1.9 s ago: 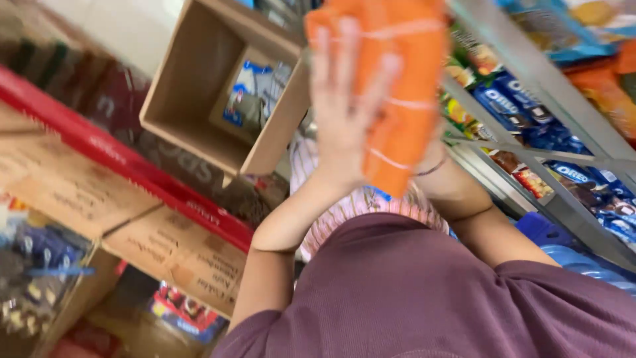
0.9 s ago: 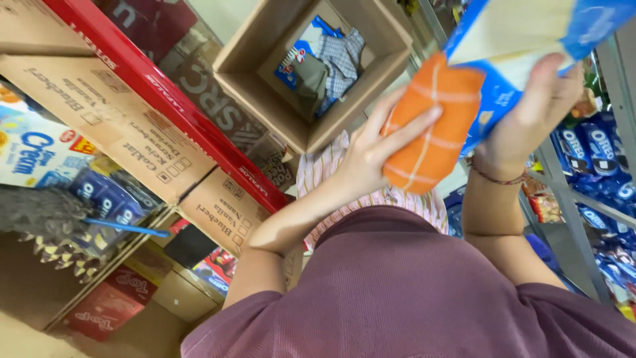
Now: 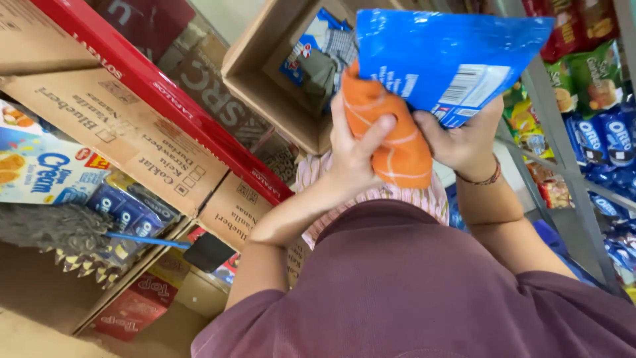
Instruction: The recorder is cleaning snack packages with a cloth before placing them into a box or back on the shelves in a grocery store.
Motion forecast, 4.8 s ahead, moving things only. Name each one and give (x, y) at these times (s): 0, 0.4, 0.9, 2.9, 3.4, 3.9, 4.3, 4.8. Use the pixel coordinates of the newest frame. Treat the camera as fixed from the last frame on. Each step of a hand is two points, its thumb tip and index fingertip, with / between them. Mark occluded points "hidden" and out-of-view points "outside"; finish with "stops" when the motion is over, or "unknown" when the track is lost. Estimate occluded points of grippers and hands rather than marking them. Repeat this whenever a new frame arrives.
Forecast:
orange plaid cloth: (390, 134) (425, 95) (314, 106) (263, 75) stops
grey-green cloth: (320, 75) (320, 75) (320, 75) (320, 75) (320, 75) (320, 75) (297, 83) (297, 99)
blue Tango wafer pack: (447, 62) (506, 62) (535, 123) hidden hidden hidden hidden hidden
blue Tango wafer pack: (308, 45) (308, 45) (308, 45) (308, 45) (308, 45) (308, 45) (308, 45) (275, 51)
left hand: (411, 144)/(392, 117) (419, 109)/(421, 71) (320, 118)/(325, 91) unknown
right hand: (422, 108)/(449, 64) (453, 87)/(498, 64) (535, 62)/(519, 55) unknown

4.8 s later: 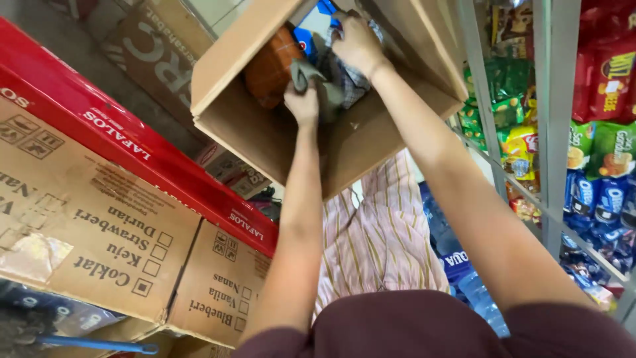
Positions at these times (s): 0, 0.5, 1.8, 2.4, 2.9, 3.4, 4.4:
grey-green cloth: (314, 84) (325, 123) (282, 109) (459, 286) (453, 355) outside (477, 339)
blue Tango wafer pack: (314, 28) (318, 33) (363, 99) outside outside outside outside
left hand: (314, 77)/(304, 77) (300, 125)/(305, 118) (296, 148)/(281, 120) outside outside outside outside
right hand: (334, 35)/(332, 17) (329, 21)/(336, 18) (373, 107)/(382, 83) outside/(584, 339) outside outside outside/(524, 349)

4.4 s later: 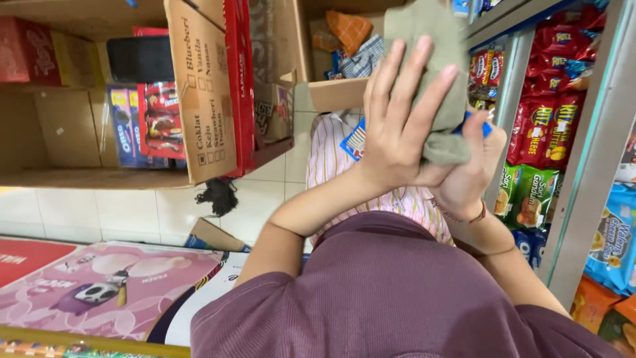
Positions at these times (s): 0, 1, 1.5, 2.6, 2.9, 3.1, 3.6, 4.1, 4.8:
grey-green cloth: (429, 80) (350, 167) (394, 158) (460, 200) (370, 167) (454, 175) (502, 116) (370, 115) outside
blue Tango wafer pack: (412, 134) (454, 101) (489, 106) (491, 112) (540, 119) (440, 134) (463, 103) (553, 61) (455, 20)
left hand: (461, 146)/(459, 84) (379, 163)/(368, 118) (355, 178)/(368, 163) (407, 191)/(433, 180) (353, 158)/(366, 133) (414, 149)/(418, 90) (423, 115)/(465, 51) (366, 116)/(380, 59) (428, 35)/outside
right hand: (499, 112)/(469, 106) (602, 54)/(566, 42) (570, 76)/(518, 19) (627, 144)/(508, 33) outside/(587, 21) (548, 125)/(452, 49) (479, 91)/(490, 68) outside (420, 62)/outside

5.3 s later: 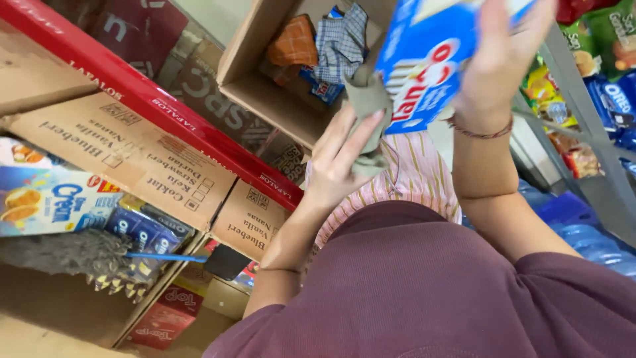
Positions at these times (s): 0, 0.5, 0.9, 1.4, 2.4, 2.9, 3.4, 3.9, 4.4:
orange plaid cloth: (293, 45) (293, 45) (289, 40) (284, 49) (416, 89) (413, 110) (327, 157) (356, 134) (360, 104)
grey-green cloth: (368, 119) (309, 21) (291, 12) stops
blue Tango wafer pack: (442, 55) (455, 15) (418, 12) (427, 29) (496, 59) (531, 111) (512, 164) (442, 143) (458, 62)
left hand: (376, 142)/(368, 112) (316, 42)/(299, 30) (294, 61)/(280, 35) (282, 50)/(278, 47) (492, 197)/(511, 159) (473, 227)/(495, 206) (426, 209)/(421, 174) (437, 229)/(455, 190) (453, 194)/(492, 160)
right hand: (490, 6)/outside (527, 3)/outside outside outside/(418, 2) (453, 148)/(450, 107) (541, 170)/(489, 113) outside/(567, 94) (457, 182)/(422, 129) (467, 133)/(424, 78)

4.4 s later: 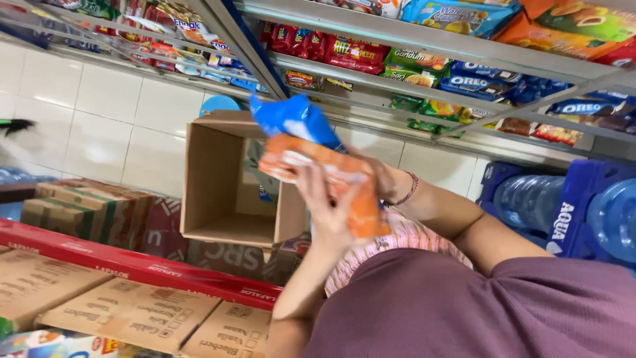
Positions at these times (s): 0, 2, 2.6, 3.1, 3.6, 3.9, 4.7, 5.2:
orange plaid cloth: (328, 181) (282, 184) (282, 184) (282, 184) (282, 184) (268, 192) (260, 189) (254, 186)
grey-green cloth: (255, 157) (255, 157) (255, 157) (255, 157) (255, 157) (236, 164) (156, 159) (135, 159)
blue Tango wafer pack: (264, 193) (264, 193) (264, 193) (264, 193) (264, 193) (264, 193) (309, 172) (293, 168)
blue-white checkered cloth: (285, 142) (285, 142) (285, 142) (285, 142) (285, 142) (266, 173) (260, 172) (260, 172)

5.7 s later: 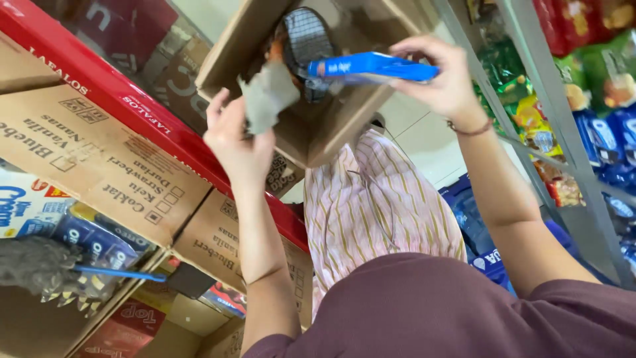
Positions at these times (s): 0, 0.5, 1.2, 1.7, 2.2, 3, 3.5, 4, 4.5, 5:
grey-green cloth: (267, 95) (523, 292) (507, 285) (559, 317) (471, 335) (582, 313) (592, 350) (421, 277) outside (520, 317)
blue Tango wafer pack: (373, 70) (485, 250) (512, 294) (582, 336) (593, 330) (609, 319) (517, 352) (615, 261) (572, 322) (542, 321)
left hand: (262, 113)/(259, 98) (472, 299)/(496, 261) (506, 302)/(514, 258) (533, 320)/(595, 357) (453, 326)/(466, 316) (527, 309)/(553, 298) (575, 357)/(594, 330) (420, 279)/(412, 253) (482, 341)/outside outside/(550, 351)
right hand: (394, 81)/(393, 50) (527, 208)/(486, 197) (554, 257)/(510, 243) (610, 336)/(583, 291) unknown

